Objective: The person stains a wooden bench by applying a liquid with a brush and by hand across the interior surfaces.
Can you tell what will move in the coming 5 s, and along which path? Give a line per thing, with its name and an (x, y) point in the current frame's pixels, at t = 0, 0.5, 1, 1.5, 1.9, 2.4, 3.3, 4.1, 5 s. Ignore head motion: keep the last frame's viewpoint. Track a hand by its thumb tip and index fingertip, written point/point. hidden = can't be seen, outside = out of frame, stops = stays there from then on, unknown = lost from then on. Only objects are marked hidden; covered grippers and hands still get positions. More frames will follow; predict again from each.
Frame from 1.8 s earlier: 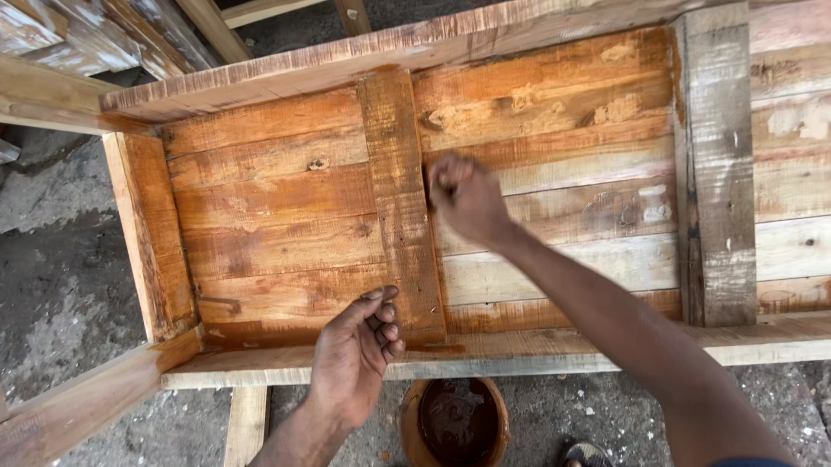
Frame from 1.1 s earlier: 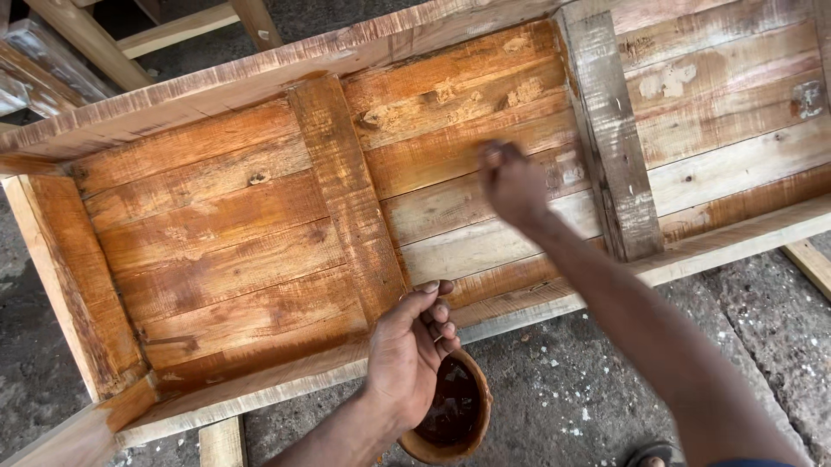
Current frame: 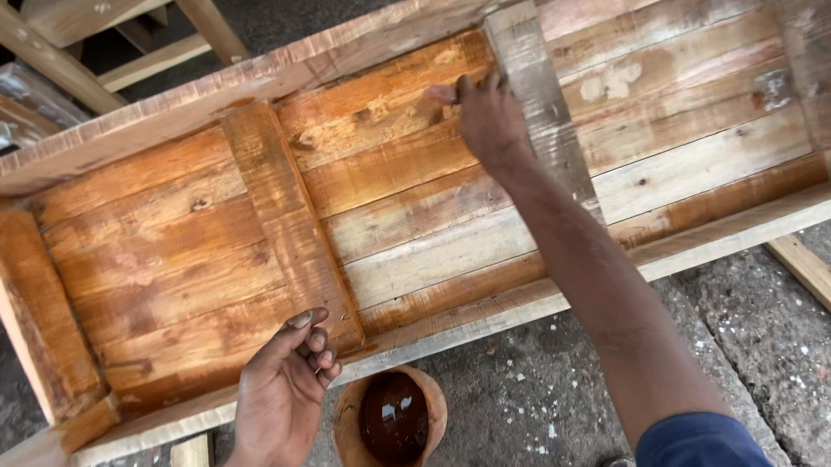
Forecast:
small paintbrush with orange handle: (448, 97) (357, 221) (421, 149) (495, 117) (312, 212) (327, 214) (396, 365) (380, 445) (355, 437)
left hand: (302, 325)/(321, 316) (276, 346)/(294, 331) (283, 344)/(302, 328) (265, 350)/(286, 336) (264, 352)/(286, 336) (265, 358)/(286, 342) (232, 349)/(254, 332) (282, 390)/(295, 392) (333, 449)/(343, 455)
right hand: (465, 105)/(472, 96) (365, 221)/(354, 201) (420, 141)/(418, 138) (486, 115)/(496, 120) (318, 204)/(310, 194) (324, 217)/(330, 219) (405, 368)/(403, 369) (382, 451)/(396, 446) (348, 441)/(365, 436)

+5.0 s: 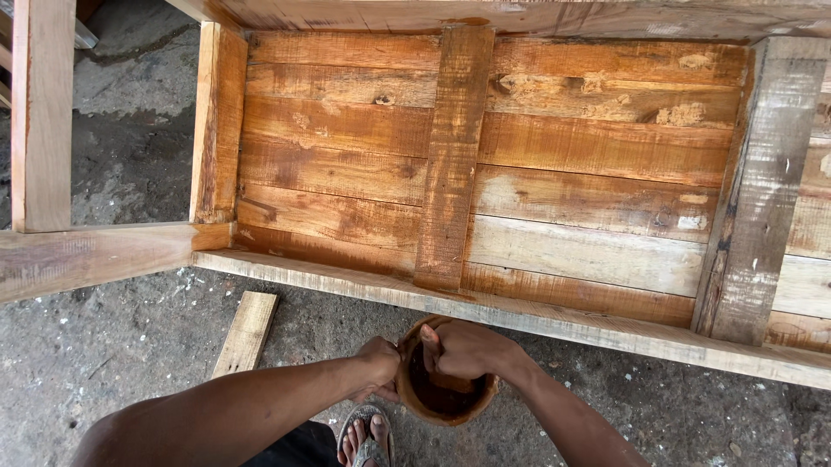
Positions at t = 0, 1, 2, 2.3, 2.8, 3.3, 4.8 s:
small paintbrush with orange handle: (441, 363) (437, 365) (656, 239) (506, 195) (721, 215) (700, 185) (699, 265)
left hand: (405, 363)/(409, 373) (413, 363)/(412, 374) (443, 342)/(441, 356) (423, 243)/(437, 252) (410, 247)/(420, 251) (422, 249)/(431, 251) (388, 225)/(397, 218)
right hand: (432, 363)/(452, 367) (457, 381)/(439, 362) (652, 240)/(653, 229) (510, 209)/(503, 201) (722, 219)/(719, 208) (704, 174)/(710, 184) (683, 243)/(677, 251)

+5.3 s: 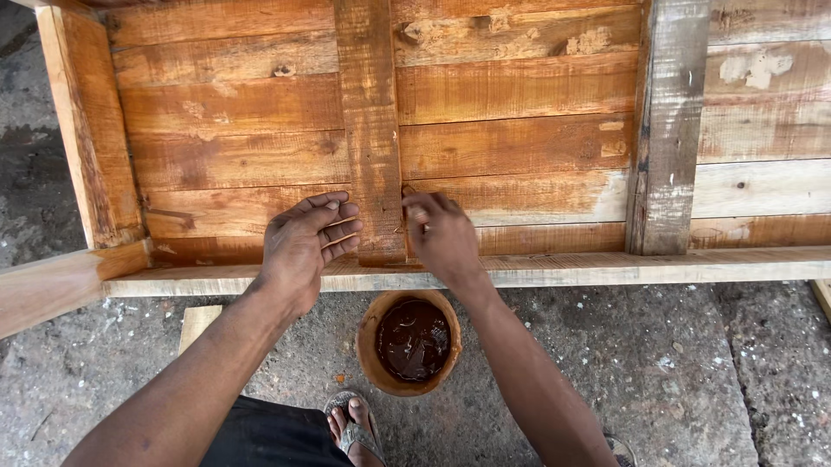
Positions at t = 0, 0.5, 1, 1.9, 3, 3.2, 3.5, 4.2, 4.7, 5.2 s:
small paintbrush with orange handle: (414, 208) (423, 208) (438, 216) (469, 233) (612, 166) (618, 169) (639, 202) (631, 183) (601, 236) (590, 233)
left hand: (333, 207)/(345, 199) (328, 200)/(338, 191) (319, 200)/(328, 192) (318, 198)/(330, 192) (329, 204)/(343, 196) (336, 205)/(351, 197) (325, 205)/(342, 195) (345, 206)/(360, 196) (330, 206)/(342, 196) (331, 207)/(346, 198)
right hand: (423, 216)/(413, 206) (416, 215)/(406, 207) (425, 237)/(418, 237) (473, 239)/(458, 248) (610, 171)/(619, 158) (611, 164)/(609, 160) (618, 202)/(616, 196) (614, 178)/(610, 174) (590, 233)/(588, 225) (572, 245)/(558, 240)

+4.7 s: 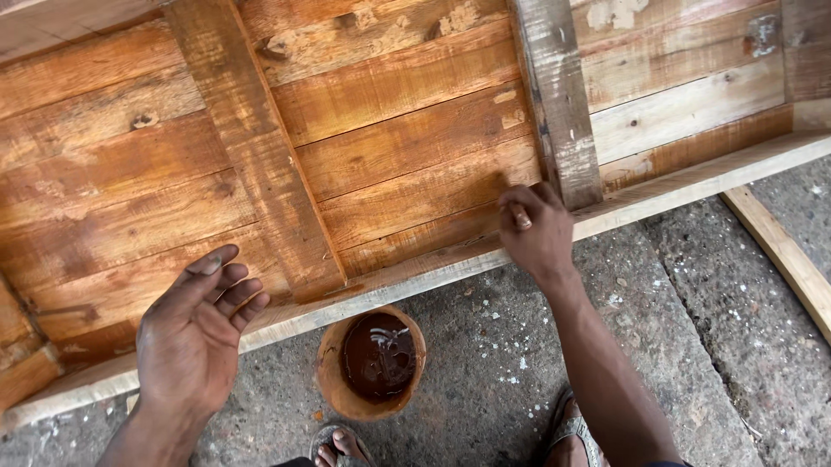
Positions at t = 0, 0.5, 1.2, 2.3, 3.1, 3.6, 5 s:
small paintbrush with orange handle: (515, 208) (502, 210) (359, 250) (464, 214) (368, 265) (472, 226) (482, 25)
left hand: (215, 267)/(227, 251) (216, 269)/(233, 251) (204, 271)/(221, 255) (180, 280)/(193, 265) (228, 254)/(245, 238) (225, 256)/(245, 240) (368, 251)/(381, 237)
right hand: (504, 207)/(501, 200) (489, 226)/(475, 224) (354, 253)/(361, 267) (448, 229)/(449, 237) (369, 263)/(377, 271) (476, 235)/(475, 240) (470, 28)/(491, 45)

